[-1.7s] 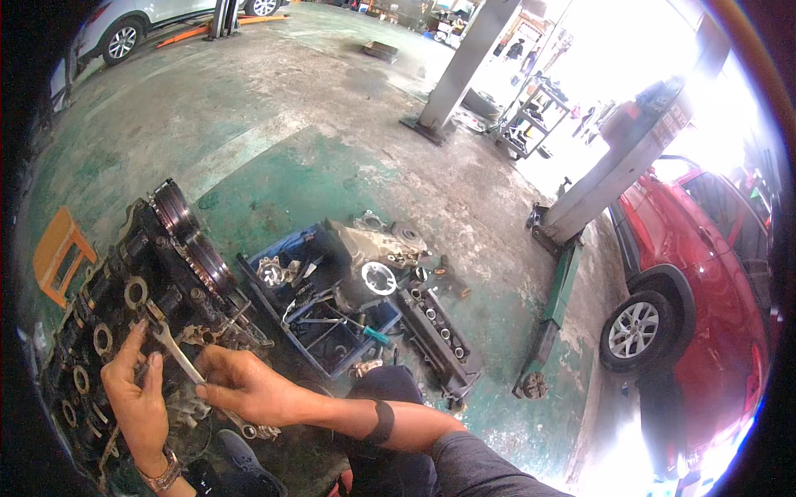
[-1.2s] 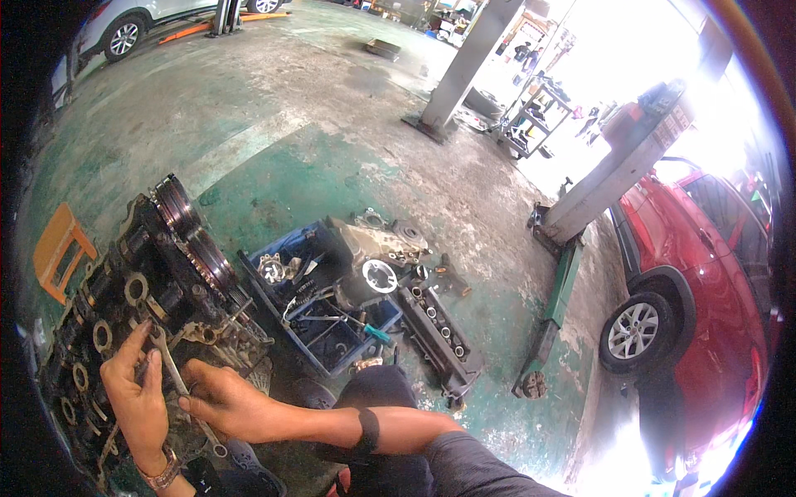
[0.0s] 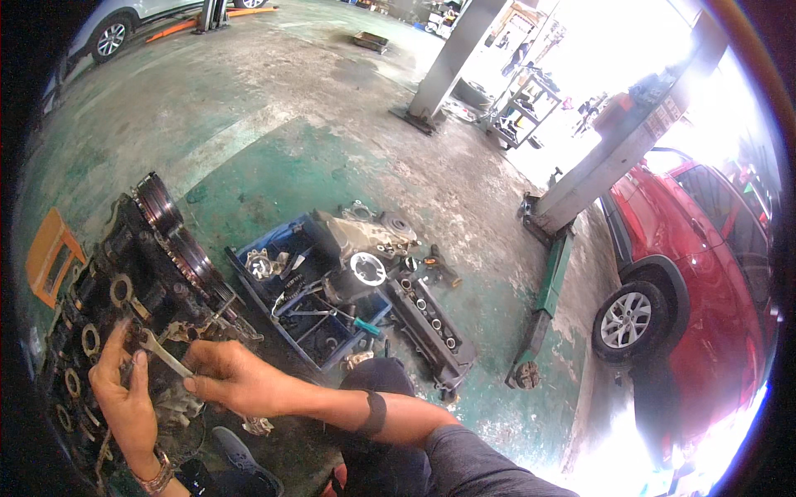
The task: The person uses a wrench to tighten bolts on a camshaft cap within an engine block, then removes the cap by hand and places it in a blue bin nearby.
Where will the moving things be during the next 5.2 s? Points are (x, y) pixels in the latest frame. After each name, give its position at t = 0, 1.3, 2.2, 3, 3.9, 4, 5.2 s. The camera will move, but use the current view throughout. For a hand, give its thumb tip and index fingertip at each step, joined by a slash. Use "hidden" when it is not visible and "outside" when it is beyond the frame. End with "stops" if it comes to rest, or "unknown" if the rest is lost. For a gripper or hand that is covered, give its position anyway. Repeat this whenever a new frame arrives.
silver combination wrench: (180, 369) (176, 354) (162, 388) (166, 383) (177, 369) (176, 370) (177, 354)
right hand: (187, 383)/(191, 378) (186, 361)/(184, 354) (164, 403)/(176, 394) (167, 395)/(176, 384) (183, 379)/(189, 371) (183, 382)/(189, 374) (184, 364)/(186, 355)

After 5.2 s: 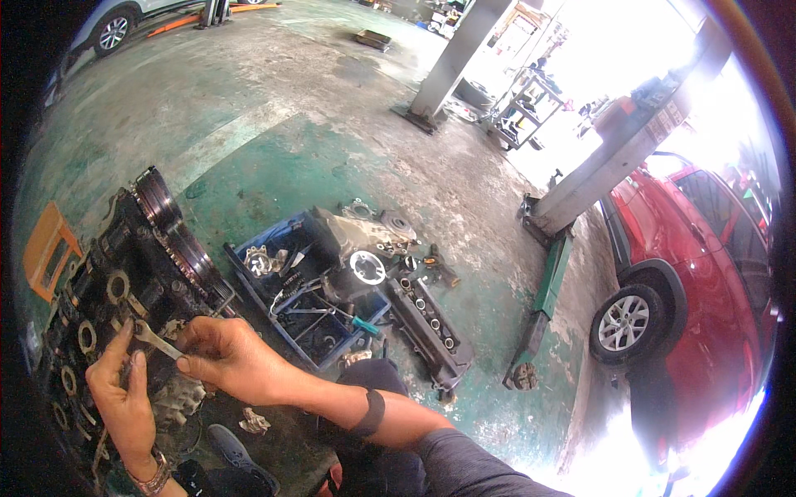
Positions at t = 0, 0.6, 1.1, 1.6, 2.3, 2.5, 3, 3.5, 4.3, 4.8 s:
silver combination wrench: (174, 353) (166, 382) (158, 384) (169, 365) (166, 381) (162, 382) (162, 385) (161, 381) (156, 384) (154, 384)
left hand: (135, 356)/(126, 326) (131, 355)/(123, 328) (134, 355)/(127, 326) (137, 356)/(128, 325) (133, 354)/(124, 325) (134, 356)/(125, 327) (137, 354)/(128, 325) (136, 354)/(127, 325) (139, 357)/(127, 328) (141, 361)/(136, 341)
right hand: (182, 363)/(183, 354) (169, 393)/(179, 379) (157, 391)/(170, 381) (171, 376)/(178, 365) (170, 392)/(179, 382) (165, 392)/(176, 381) (162, 393)/(175, 383) (160, 390)/(172, 379) (153, 390)/(164, 378) (151, 388)/(164, 379)

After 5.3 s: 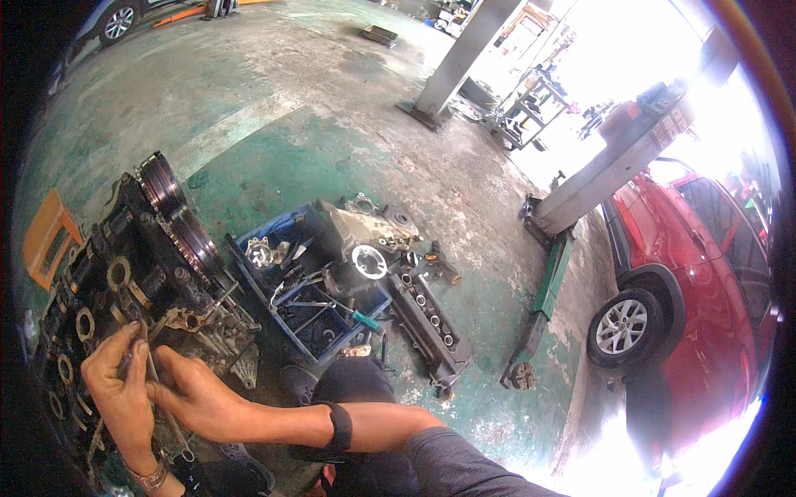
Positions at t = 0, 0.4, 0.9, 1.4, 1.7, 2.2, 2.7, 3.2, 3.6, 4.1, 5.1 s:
silver combination wrench: (154, 375) (159, 386) (160, 383) (155, 379) (152, 383) (156, 378) (171, 360) (167, 367) (159, 375) (161, 370) (180, 279)
left hand: (136, 344)/(131, 329) (137, 344)/(131, 328) (137, 343)/(131, 332) (136, 344)/(124, 313) (135, 344)/(125, 312) (139, 347)/(128, 316) (139, 345)/(128, 315) (137, 344)/(126, 315) (136, 347)/(125, 316) (137, 344)/(126, 315) (125, 317)/(117, 302)
right hand: (149, 383)/(162, 375) (156, 403)/(158, 387) (161, 400)/(168, 386) (156, 392)/(163, 380) (148, 389)/(157, 379) (154, 388)/(166, 381) (175, 374)/(184, 375) (171, 379)/(183, 379) (159, 386)/(173, 382) (160, 379)/(171, 377) (184, 295)/(199, 297)

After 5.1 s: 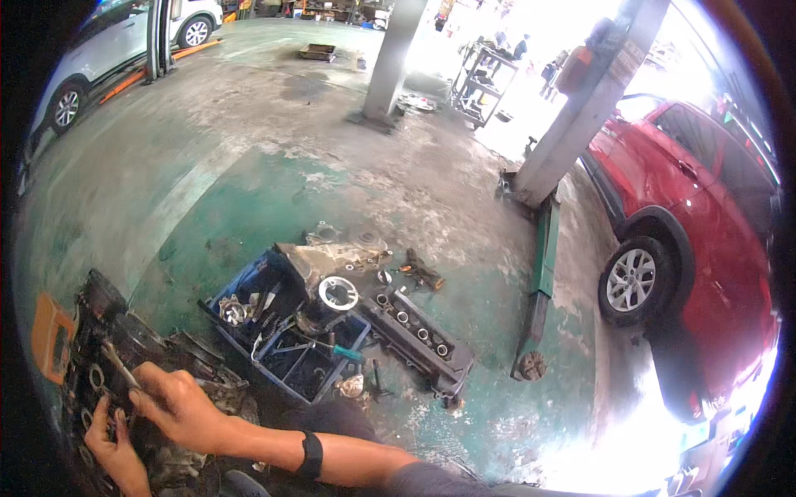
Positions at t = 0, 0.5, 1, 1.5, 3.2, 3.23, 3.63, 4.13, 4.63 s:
silver combination wrench: (131, 380) (128, 376) (130, 372) (130, 372) (127, 385) (126, 387) (143, 444) (154, 451) (139, 453)
left hand: (115, 409)/(107, 397) (111, 407)/(102, 396) (107, 415)/(94, 401) (103, 409)/(97, 406) (109, 409)/(101, 401) (110, 407)/(103, 398) (120, 426)/(114, 410) (123, 424)/(118, 410) (126, 428)/(117, 409)
right hand: (137, 392)/(150, 391) (136, 387)/(150, 385) (136, 381)/(149, 380) (137, 381)/(150, 380) (135, 396)/(145, 391) (135, 397)/(145, 393) (146, 453)/(150, 447) (153, 457)/(155, 451) (136, 457)/(140, 456)

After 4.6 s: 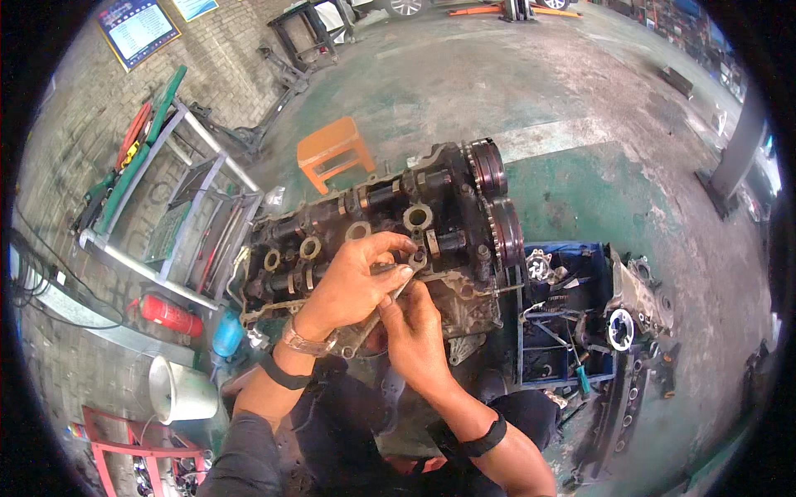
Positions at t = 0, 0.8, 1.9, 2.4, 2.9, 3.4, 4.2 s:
silver combination wrench: (391, 297) (388, 290) (420, 287) (395, 298) (377, 289) (371, 282) (425, 289)
left hand: (407, 273)/(414, 254) (386, 270)/(386, 243) (386, 264)/(384, 241) (376, 256)/(377, 236) (372, 256)/(371, 235) (374, 259)/(376, 239) (385, 265)/(384, 242)
right hand: (383, 297)/(388, 299) (385, 295)/(396, 298) (419, 303)/(419, 286) (391, 307)/(400, 295) (373, 304)/(385, 283) (368, 291)/(378, 271) (431, 301)/(423, 298)

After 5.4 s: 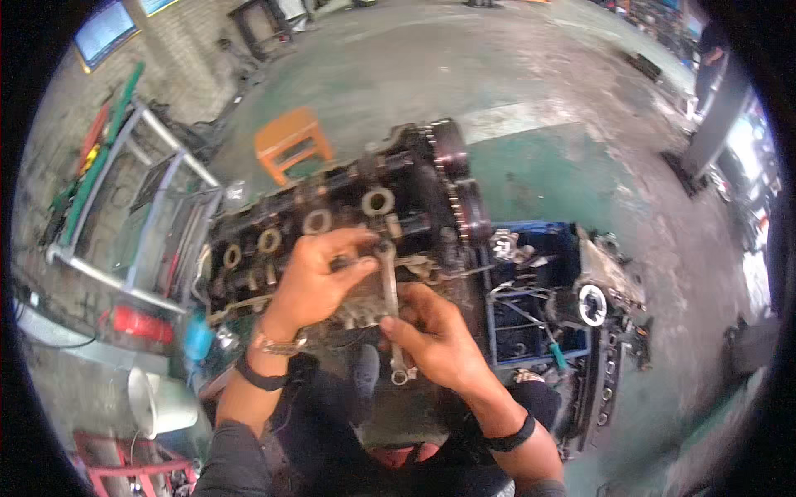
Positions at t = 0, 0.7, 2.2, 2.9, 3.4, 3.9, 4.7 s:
silver combination wrench: (392, 308) (355, 295) (394, 299) (356, 294) (350, 298) (362, 287) (393, 269)
left hand: (367, 266)/(366, 243) (373, 264)/(374, 239) (370, 265)/(370, 238) (370, 267)/(374, 240) (366, 265)/(368, 237) (357, 265)/(359, 232) (337, 250)/(338, 225)
right hand: (381, 320)/(379, 299) (342, 299)/(346, 294) (386, 309)/(386, 302) (348, 297)/(345, 295) (345, 291)/(346, 285) (354, 287)/(361, 293) (406, 284)/(391, 279)

